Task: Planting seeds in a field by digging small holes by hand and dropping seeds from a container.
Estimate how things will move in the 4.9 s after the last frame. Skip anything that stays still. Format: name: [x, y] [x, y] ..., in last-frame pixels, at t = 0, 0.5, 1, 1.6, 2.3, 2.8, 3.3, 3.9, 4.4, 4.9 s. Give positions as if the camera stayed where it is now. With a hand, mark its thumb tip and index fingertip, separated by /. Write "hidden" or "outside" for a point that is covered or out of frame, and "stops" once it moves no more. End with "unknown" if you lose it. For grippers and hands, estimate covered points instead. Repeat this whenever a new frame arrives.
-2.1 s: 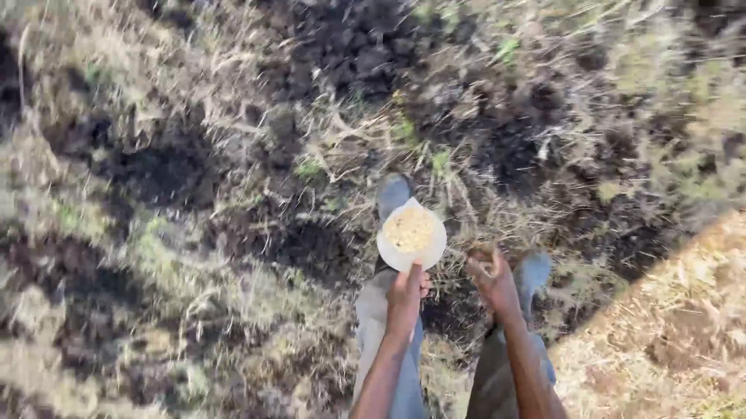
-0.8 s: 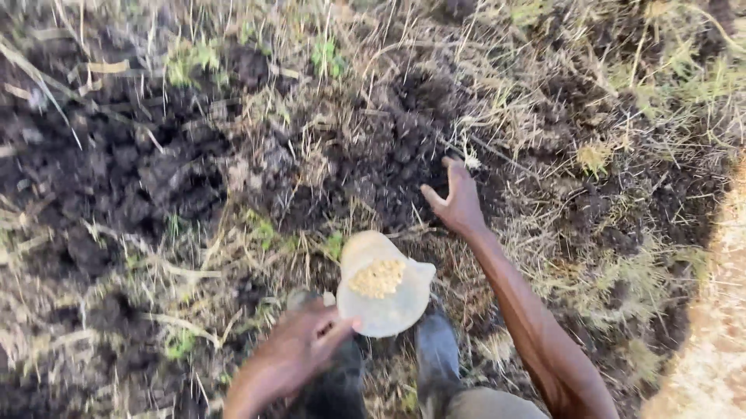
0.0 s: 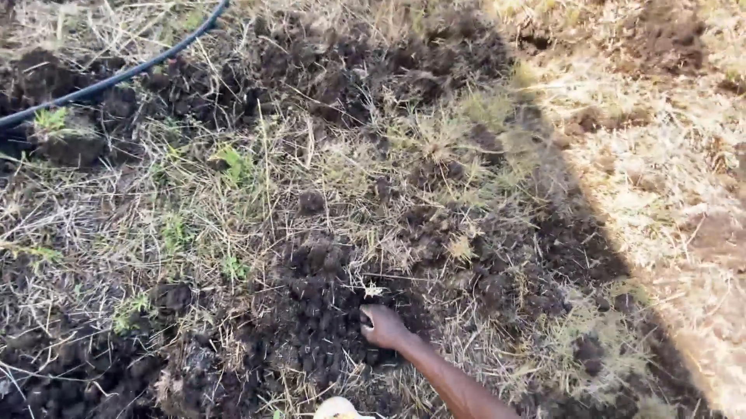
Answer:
small handful of pale seeds: hidden hidden hidden hidden hidden hidden outside outside [366, 411] [381, 344]
right hand: [365, 330]/[359, 322] [413, 327]/[395, 296] [397, 308]/[394, 290] [390, 347]/[375, 325] [373, 341]/[367, 317] [370, 338]/[370, 329] [375, 338]/[375, 331] [375, 334]/[376, 328] [384, 333]/[385, 327] [422, 330]/[421, 327]

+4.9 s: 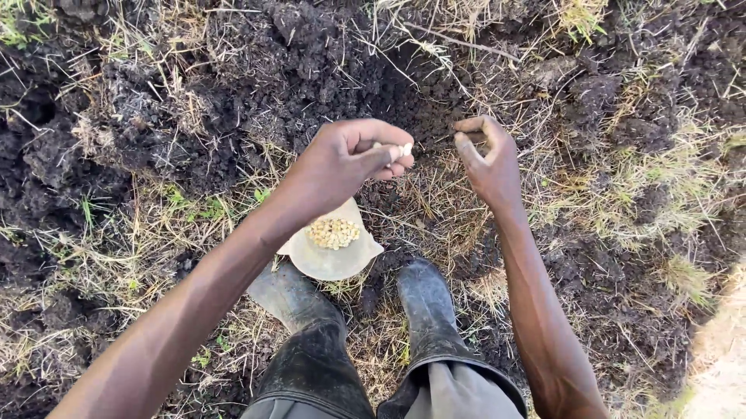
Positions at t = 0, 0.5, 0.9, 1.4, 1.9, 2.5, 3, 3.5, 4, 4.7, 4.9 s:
small handful of pale seeds: [403, 149] [374, 107] [400, 92] hidden hidden hidden hidden hidden hidden hidden hidden
left hand: [385, 153]/[408, 143] [398, 111]/[404, 103] [326, 117]/[337, 101] [295, 151]/[305, 132] [282, 159]/[290, 137] [277, 170]/[285, 150] [282, 179]/[293, 160] [308, 201]/[326, 193] [336, 245]/[345, 248] [326, 228]/[351, 252] [331, 248]/[336, 233]
right hand: [460, 136]/[459, 131] [453, 142]/[458, 132] [371, 153]/[366, 131] [387, 85]/[404, 47] [371, 97]/[396, 62] [398, 139]/[385, 122] [419, 109]/[415, 100] [440, 129]/[451, 96] [414, 128]/[420, 107] [436, 94]/[429, 69] [426, 59]/[422, 77]

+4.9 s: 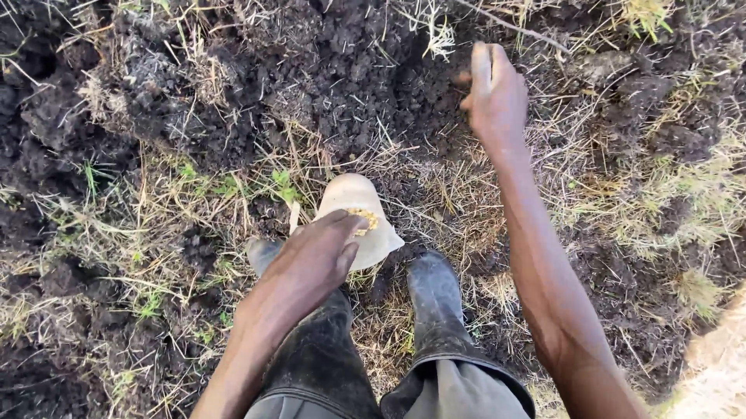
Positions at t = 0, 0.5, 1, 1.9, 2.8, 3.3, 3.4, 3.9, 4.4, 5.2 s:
translucent plastic seed jug: [357, 219] [357, 219] [341, 229] [286, 245] [238, 261] [213, 268] stops
large soil clod with dry grass: [142, 87] [142, 87] [142, 87] [134, 34] [170, 39] [164, 37] stops
dark soil clod: [58, 116] [58, 116] [58, 116] [58, 116] [58, 116] [58, 131] [67, 143] hidden hidden hidden
left hand: [359, 248]/[362, 230] [310, 236]/[301, 207] [306, 243]/[299, 220] [276, 253]/[265, 206] [270, 262]/[252, 207] [276, 235]/[265, 217] [262, 235]/[242, 219] [284, 228]/[252, 219] [300, 236]/[281, 224] [296, 233]/[278, 226]
right hand: [479, 48]/[467, 66] [416, 150]/[420, 109] [349, 176]/[344, 145] [137, 53]/[118, 40] [163, 86]/[118, 40] [95, 181]/[11, 108] [89, 186]/[40, 122] [99, 196]/[47, 129] [24, 308]/[20, 313] outside

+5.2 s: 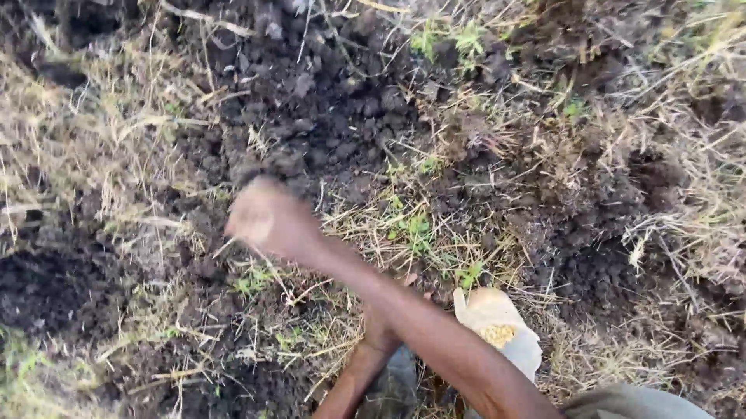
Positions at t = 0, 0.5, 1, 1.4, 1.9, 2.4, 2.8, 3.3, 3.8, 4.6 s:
pale gray plastic scrap: hidden [317, 147] [323, 142] [308, 126] [211, 186] stops
left hand: [421, 305]/[413, 291] [426, 297]/[414, 276] [431, 300]/[416, 275] [428, 298]/[415, 273] [430, 299]/[418, 276] [427, 299]/[415, 276] [419, 307]/[414, 283] [429, 294]/[418, 272] stops
right hand: [232, 234]/[236, 219] [337, 156]/[328, 152] [330, 155]/[325, 152] [327, 142]/[315, 131] [361, 132]/[379, 115] [354, 127]/[367, 115] [294, 212]/[302, 166] [337, 182]/[351, 173] [361, 156]/[338, 140] [383, 156]/[389, 153]

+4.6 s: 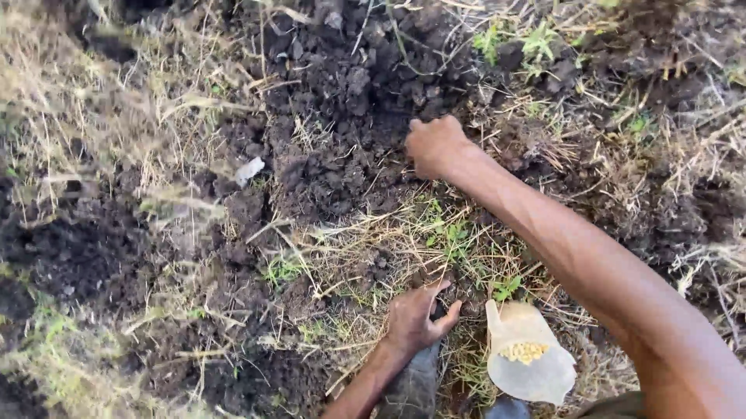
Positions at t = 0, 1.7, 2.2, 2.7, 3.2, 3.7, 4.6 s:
right hand: [422, 154]/[429, 152] [449, 143]/[440, 145] [457, 142]/[445, 145] [457, 145]/[445, 150] [452, 153]/[440, 154] [451, 153]/[441, 156] [450, 146]/[440, 149]

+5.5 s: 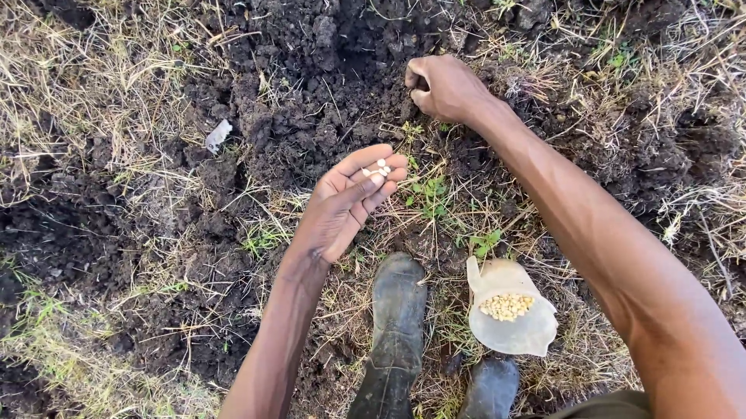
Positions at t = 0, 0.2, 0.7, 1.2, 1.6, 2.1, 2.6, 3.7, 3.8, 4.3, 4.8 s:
small handful of pale seeds: [378, 170] [374, 160] [353, 120] [361, 117] [360, 119] [355, 110] [346, 94] [351, 95] [348, 93] [344, 82] [336, 96]
left hand: [384, 182]/[391, 149] [377, 171]/[383, 140] [355, 129]/[358, 102] [362, 125]/[366, 99] [367, 132]/[369, 101] [361, 117]/[361, 92] [351, 103]/[352, 79] [356, 103]/[358, 80] [353, 101]/[356, 79] [347, 90]/[348, 75] [339, 94]/[350, 73]

